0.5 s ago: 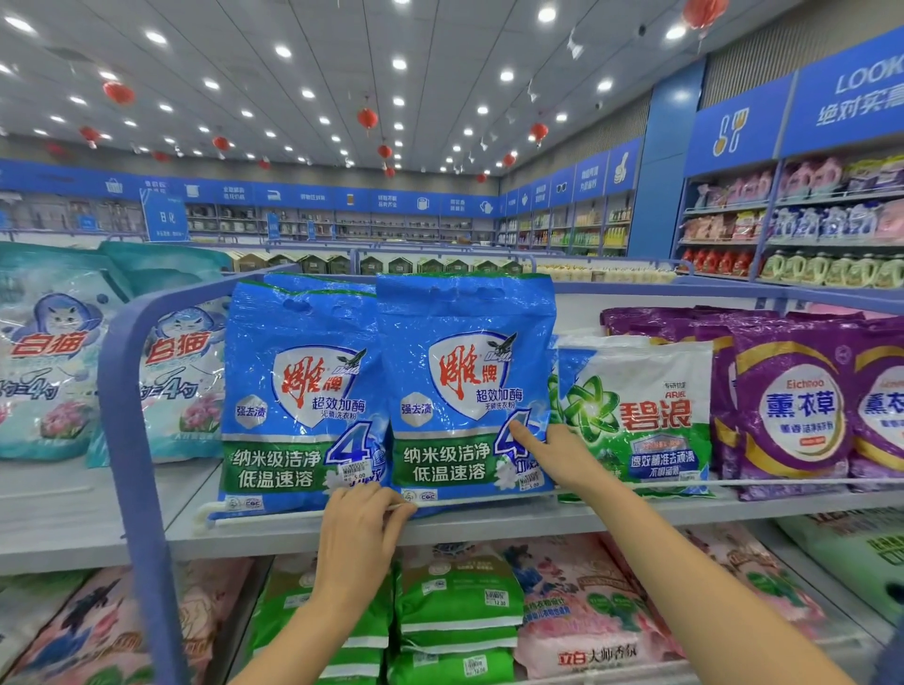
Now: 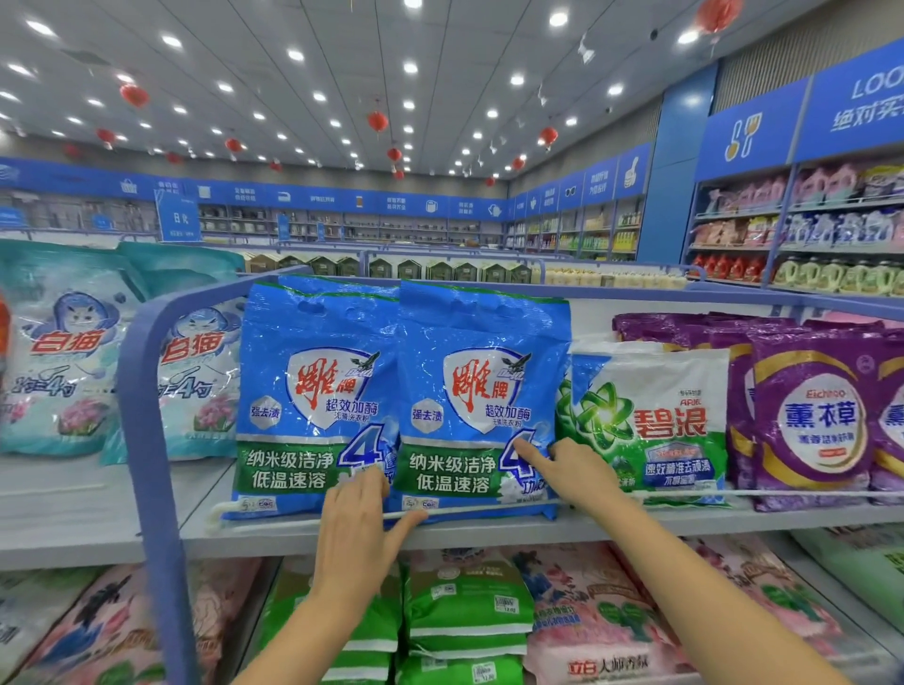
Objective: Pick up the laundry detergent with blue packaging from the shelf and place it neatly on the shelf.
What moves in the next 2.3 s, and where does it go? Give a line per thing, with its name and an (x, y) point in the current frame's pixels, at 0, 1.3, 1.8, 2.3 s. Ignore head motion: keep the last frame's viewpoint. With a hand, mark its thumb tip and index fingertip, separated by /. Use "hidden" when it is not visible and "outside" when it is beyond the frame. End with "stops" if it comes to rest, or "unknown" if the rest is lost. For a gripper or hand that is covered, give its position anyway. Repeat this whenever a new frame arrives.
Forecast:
left hand: (425, 516)/(390, 502) (391, 407)/(353, 350) (356, 395)/(332, 350) (356, 455)/(333, 409)
right hand: (516, 435)/(557, 469) (424, 433)/(443, 373) (405, 446)/(419, 386) (411, 462)/(423, 404)

